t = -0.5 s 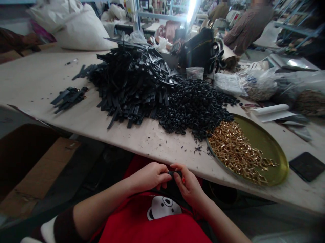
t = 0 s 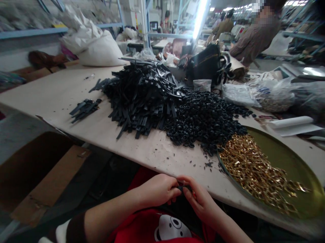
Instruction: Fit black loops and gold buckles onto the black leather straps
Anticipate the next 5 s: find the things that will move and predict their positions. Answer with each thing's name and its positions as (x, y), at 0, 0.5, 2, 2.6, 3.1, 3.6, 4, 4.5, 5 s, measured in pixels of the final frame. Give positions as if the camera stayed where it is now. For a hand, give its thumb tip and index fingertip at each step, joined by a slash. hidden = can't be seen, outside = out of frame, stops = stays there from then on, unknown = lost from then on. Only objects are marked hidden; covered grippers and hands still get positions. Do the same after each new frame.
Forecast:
black leather strap with gold buckle: (181, 188) (179, 174) outside (154, 226) (178, 163) (164, 154) (170, 153) (172, 149) (172, 149)
black leather strap: hidden hidden hidden hidden hidden hidden (168, 137) (169, 170) (166, 156)
left hand: (179, 192)/(178, 200) (177, 177)/(177, 184) (175, 237)/(176, 235) (179, 212)/(179, 225) (177, 163)/(172, 170) (154, 112)/(154, 111) (159, 158)/(163, 162) (175, 155)/(173, 159) (172, 149)/(175, 147)
right hand: (184, 188)/(177, 180) (183, 179)/(177, 169) (186, 233)/(186, 228) (186, 208)/(179, 194) (180, 160)/(178, 162) (180, 154)/(179, 153) (180, 149)/(173, 155) (179, 158)/(175, 166) (191, 143)/(191, 145)

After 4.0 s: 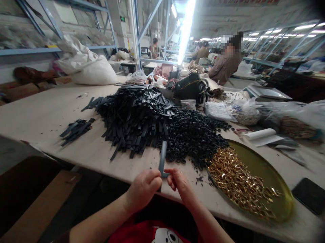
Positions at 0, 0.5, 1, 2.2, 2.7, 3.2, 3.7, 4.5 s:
black leather strap: (162, 159) (166, 193) (162, 177) (176, 183) (185, 179) (182, 171) (186, 173) (173, 183)
gold buckle: hidden hidden hidden hidden hidden hidden (197, 180) (183, 181)
small black loop: hidden hidden hidden (181, 180) (187, 177) hidden hidden hidden
left hand: (155, 181)/(159, 185) (170, 177)/(168, 180) (166, 170)/(169, 168) (174, 186)/(174, 194) (181, 181)/(182, 178) (180, 173)/(178, 179) (186, 178)/(185, 185) (171, 186)/(170, 194)
right hand: (174, 170)/(168, 175) (173, 180)/(171, 187) (183, 161)/(183, 163) (183, 182)/(182, 176) (181, 182)/(183, 170) (218, 171)/(215, 171) (197, 179)/(196, 178) (183, 179)/(185, 174)

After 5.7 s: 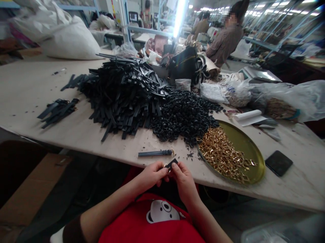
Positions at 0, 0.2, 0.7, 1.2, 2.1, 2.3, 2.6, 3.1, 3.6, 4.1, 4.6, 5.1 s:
black leather strap: (171, 165) (172, 165) (173, 161) (167, 147) (166, 160) (164, 159) (172, 155) (166, 160) (168, 172) (168, 183) (166, 172) (159, 148)
gold buckle: (168, 169) (167, 169) hidden hidden hidden (167, 160) (167, 158) (172, 166) (178, 169) (176, 181) hidden hidden
left hand: (170, 169)/(168, 174) (169, 170)/(167, 174) (170, 165)/(164, 171) (165, 151)/(166, 153) (169, 161)/(170, 165) (167, 161)/(170, 155) (168, 158)/(166, 154) (168, 162)/(163, 162) (168, 177)/(170, 173) (168, 188)/(170, 185) (166, 177)/(163, 187) (162, 153)/(159, 160)
right hand: (173, 164)/(171, 168) (174, 163)/(172, 168) (169, 164)/(171, 166) (176, 138)/(175, 137) (172, 158)/(172, 157) (173, 157)/(172, 156) (175, 153)/(170, 155) (170, 160)/(167, 163) (171, 169)/(171, 167) (170, 181)/(167, 182) (168, 173)/(163, 171) (163, 150)/(160, 149)

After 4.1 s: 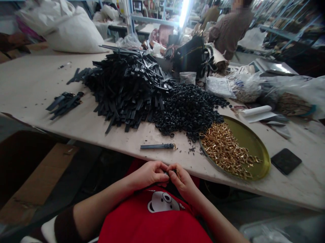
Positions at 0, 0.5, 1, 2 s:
black leather strap: (168, 173) (167, 163) (161, 140) (157, 145)
gold buckle: (177, 172) hidden hidden (173, 146)
left hand: (168, 178)/(170, 176) (167, 168)/(164, 177) (164, 145)/(160, 152) (136, 137)/(137, 124)
right hand: (170, 172)/(168, 173) (168, 164)/(164, 162) (164, 143)/(161, 142) (177, 134)/(174, 132)

